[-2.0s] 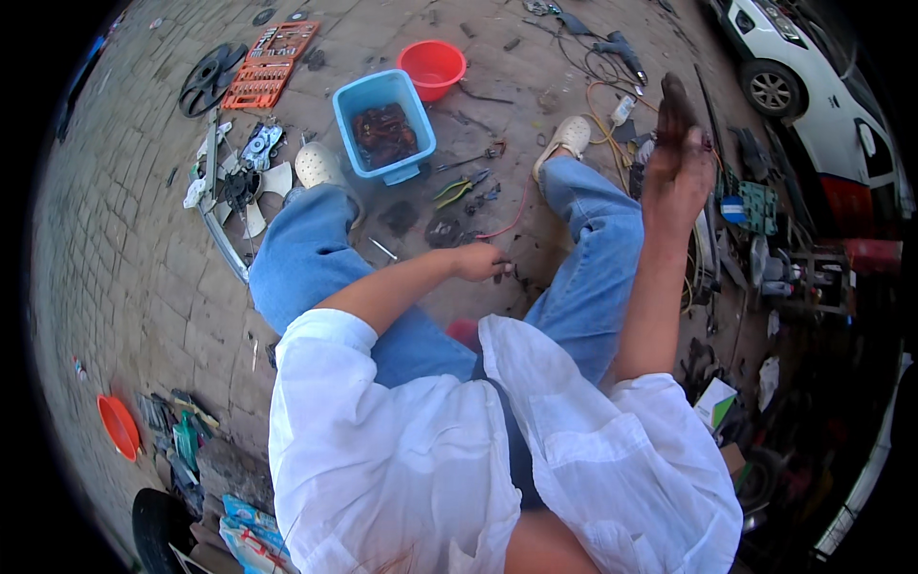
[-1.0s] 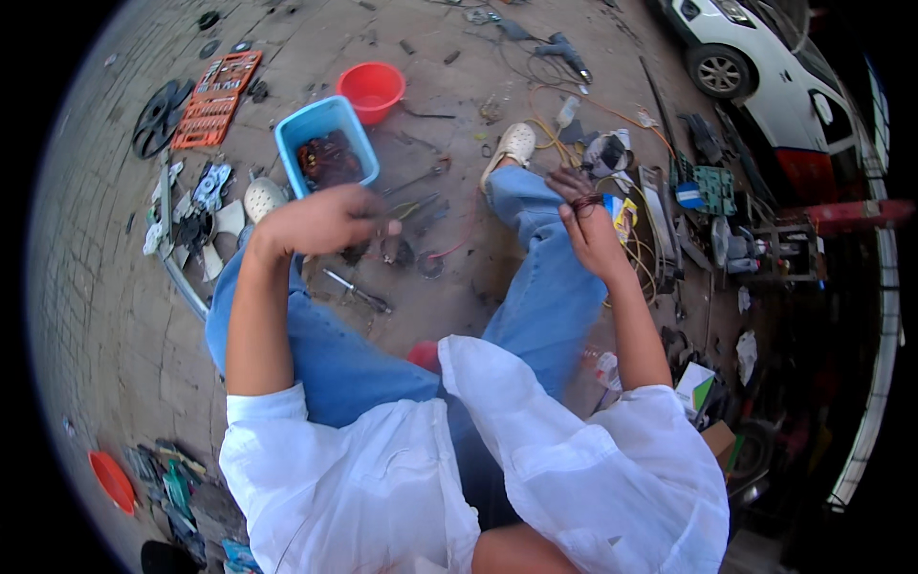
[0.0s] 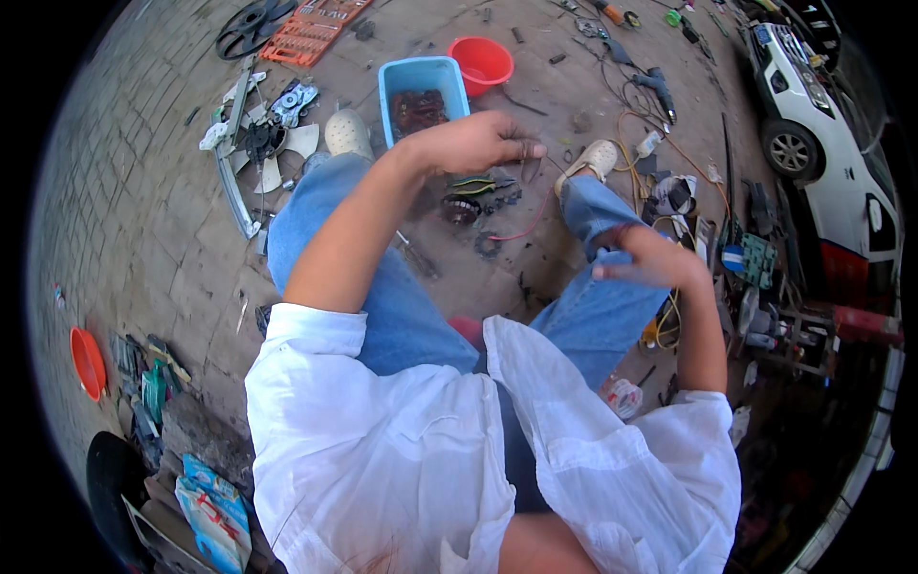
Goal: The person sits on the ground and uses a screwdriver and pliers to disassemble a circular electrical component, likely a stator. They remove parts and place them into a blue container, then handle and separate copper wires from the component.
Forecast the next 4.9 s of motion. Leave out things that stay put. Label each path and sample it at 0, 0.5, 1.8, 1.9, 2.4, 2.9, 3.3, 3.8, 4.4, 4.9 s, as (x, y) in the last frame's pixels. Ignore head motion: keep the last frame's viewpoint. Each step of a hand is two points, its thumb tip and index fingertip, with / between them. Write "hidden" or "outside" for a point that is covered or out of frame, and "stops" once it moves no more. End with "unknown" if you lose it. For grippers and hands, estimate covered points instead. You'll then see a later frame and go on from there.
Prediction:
round motor armature with copper windings: (460, 210) (460, 210) hidden hidden (474, 242) (501, 236) (488, 232) (438, 220) stops
coil of copper wire: (614, 241) (747, 184) (521, 270) (526, 262) (587, 237) (753, 207) (756, 184) (717, 206) (621, 207) (615, 205)
left hand: (548, 154)/(524, 174) (567, 202)/(551, 213) (496, 224)/(504, 219) (488, 227)/(502, 216) (483, 263)/(464, 227) (512, 230)/(504, 232) (509, 213)/(501, 214) (503, 233)/(494, 232) (587, 241)/(598, 177) (583, 241)/(599, 183)
right hand: (604, 273)/(609, 244) (813, 243)/(776, 145) (511, 257)/(516, 282) (526, 247)/(510, 281) (642, 239)/(551, 281) (816, 271)/(759, 183) (758, 169)/(739, 139) (787, 233)/(746, 166) (692, 206)/(651, 165) (661, 195)/(644, 168)

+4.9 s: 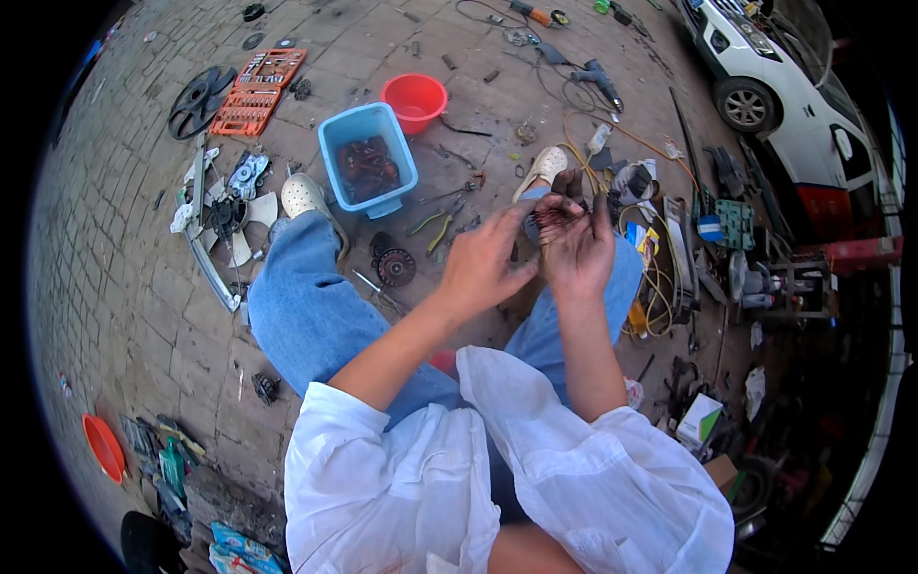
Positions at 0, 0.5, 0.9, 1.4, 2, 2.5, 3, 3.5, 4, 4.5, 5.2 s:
round motor armature with copper windings: (396, 267) (396, 267) (396, 267) (396, 267) (396, 267) (396, 267) (396, 267) (396, 267) (396, 267) (443, 292) (432, 288)
coil of copper wire: (554, 218) (543, 216) (557, 218) (543, 220) (514, 288) (620, 225) (519, 282) (531, 258) (537, 236) (557, 214) (461, 272)
left hand: (530, 261)/(531, 201) (523, 249)/(519, 197) (528, 255)/(532, 201) (522, 250)/(524, 205) (538, 283)/(553, 248) (533, 260)/(535, 252) (482, 276)/(495, 262) (475, 272)/(466, 270) (466, 267)/(459, 267) (455, 286)/(452, 283) (444, 270)/(442, 267)
right hand: (600, 196)/(576, 174) (583, 196)/(565, 175) (595, 200)/(577, 179) (587, 203)/(568, 188) (575, 251)/(533, 245) (659, 218)/(636, 191) (570, 267)/(491, 312) (617, 229)/(510, 266) (585, 211)/(525, 214) (555, 204)/(535, 192) (468, 258)/(457, 270)

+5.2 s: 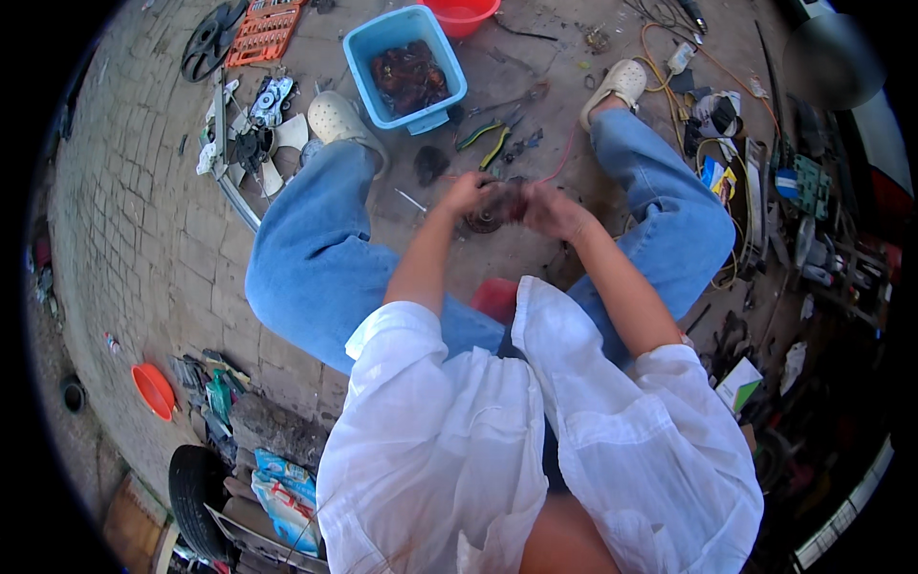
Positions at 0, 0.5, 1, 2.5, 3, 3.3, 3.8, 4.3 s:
round motor armature with copper windings: (483, 212) (485, 209) (485, 211) (464, 193) stops
coil of copper wire: (516, 202) (562, 174) (519, 249) (514, 227) (501, 239) (503, 230) (507, 228) (514, 223)
black-handled screwdriver: (416, 204) (416, 204) (416, 204) (416, 204) (443, 229) (473, 226) (493, 202) (499, 197)
left hand: (498, 190)/(496, 185) (485, 228)/(469, 204) (482, 229)/(465, 208) (456, 203)/(429, 192) (430, 217)/(408, 221) (467, 221)/(453, 223) (457, 194)/(435, 199) (471, 195)/(437, 208)
right hand: (524, 187)/(512, 199) (536, 192)/(548, 184) (508, 253)/(519, 263) (502, 225)/(503, 243) (487, 242)/(491, 250) (480, 238)/(489, 236) (484, 228)/(489, 240) (491, 221)/(497, 235)

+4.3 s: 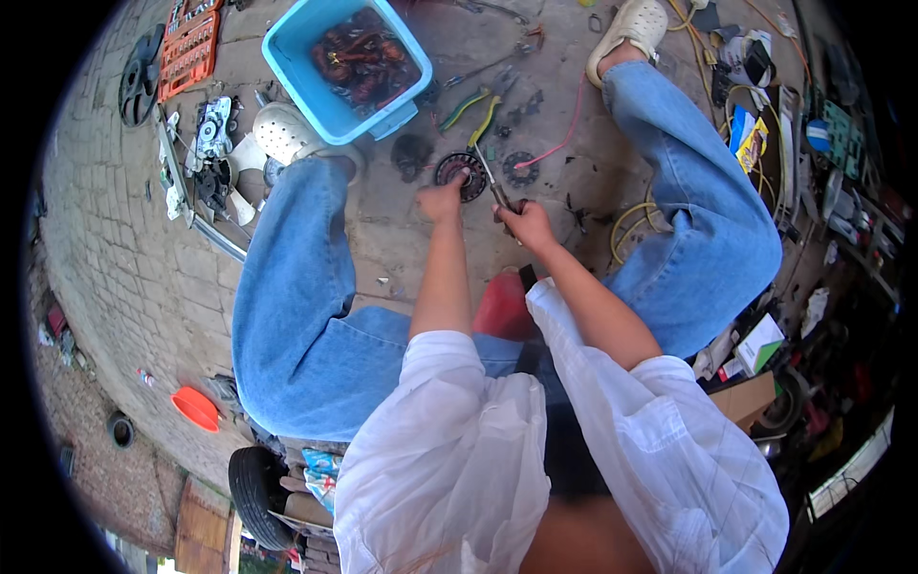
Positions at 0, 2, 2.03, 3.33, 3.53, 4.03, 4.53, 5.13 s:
coil of copper wire: (519, 207) (520, 161) (520, 161) (498, 188) (492, 185) (500, 195) (498, 205) (521, 174)
black-handled screwdriver: (498, 191) (502, 184) (503, 183) (482, 190) (475, 187) hidden hidden (514, 176)
left hand: (467, 172)/(431, 188) (463, 157)/(441, 151) (462, 157)/(440, 150) (462, 154)/(434, 158) (455, 154)/(448, 156) (430, 160)/(432, 180) (427, 163)/(430, 182) (431, 169)/(435, 181)
right hand: (493, 209)/(501, 221) (529, 193)/(527, 187) (531, 192)/(528, 186) (494, 217)/(496, 211) (488, 214)/(490, 208) (496, 223)/(495, 214) (492, 225)/(493, 218) (513, 196)/(525, 195)

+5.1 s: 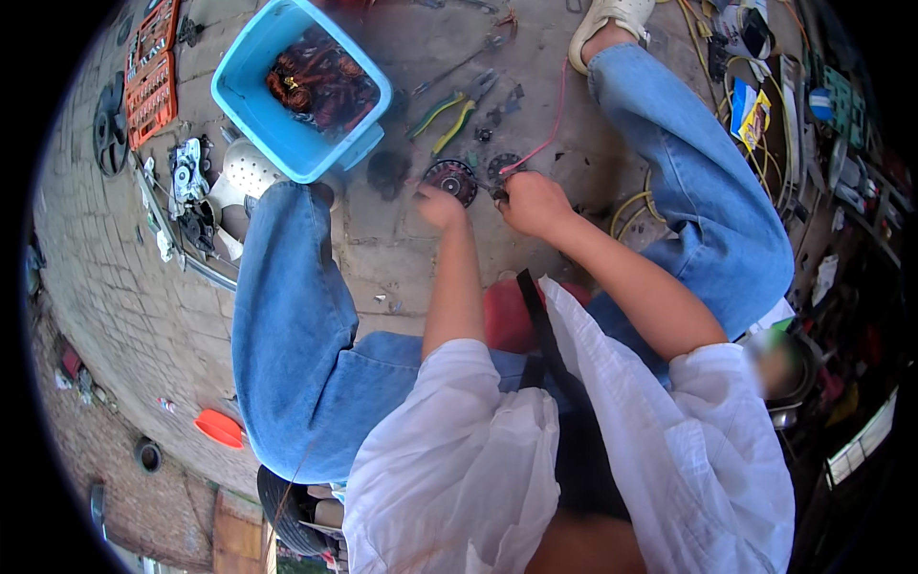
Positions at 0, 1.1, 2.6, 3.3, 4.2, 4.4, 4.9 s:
coil of copper wire: (508, 181) (512, 186) (509, 193) (507, 200) (505, 197) (508, 195) (511, 187)
left hand: (415, 179)/(421, 189) (408, 173)/(414, 180) (406, 178)/(410, 182) (407, 172)/(411, 178) (403, 163)/(408, 171) stops
right hand: (501, 206)/(514, 202) (490, 204)/(507, 214) (490, 208)/(507, 217) (488, 211)/(507, 221) (482, 208)/(502, 223) (486, 209)/(507, 219) (486, 203)/(510, 211)

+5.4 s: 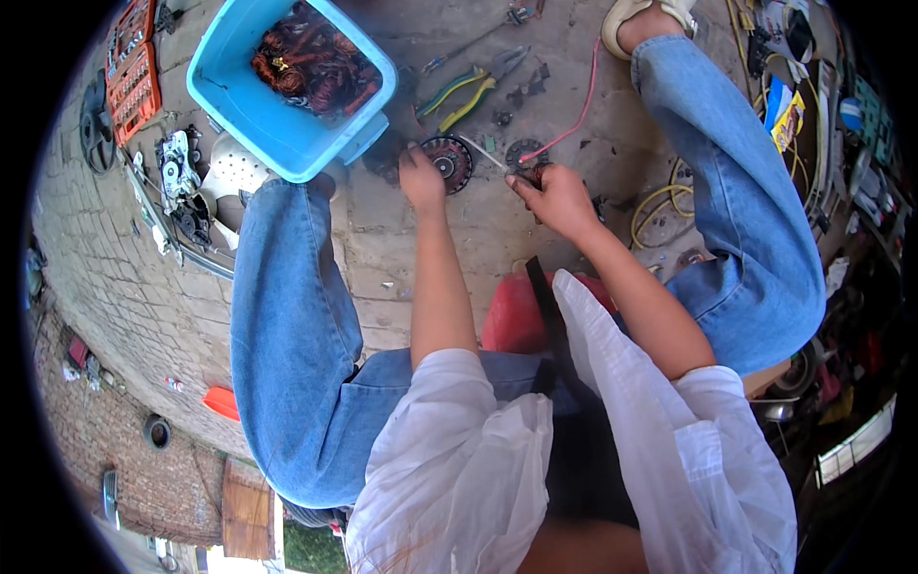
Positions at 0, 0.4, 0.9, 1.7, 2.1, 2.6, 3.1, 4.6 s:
coil of copper wire: (536, 172) (498, 197) (553, 195) (563, 162) (516, 112) hidden hidden hidden
black-handled screwdriver: (509, 172) (463, 195) (527, 195) (528, 157) (496, 112) hidden hidden hidden
yellow-green handled pliers: (469, 89) (469, 89) (469, 89) (469, 89) (469, 89) (473, 89) (542, 116) (519, 144)
left hand: (410, 142)/(416, 148) (419, 150)/(420, 150) (417, 158)/(417, 155) (419, 157)/(417, 154) (426, 161)/(416, 153) (434, 169)/(414, 165) (469, 187)/(461, 189) (486, 178)/(481, 179)
right hand: (509, 181)/(532, 196) (464, 200)/(479, 224) (527, 204)/(547, 220) (541, 159)/(554, 179) (490, 99)/(501, 120) (438, 86)/(489, 117) (532, 125)/(538, 130) (541, 155)/(549, 136)

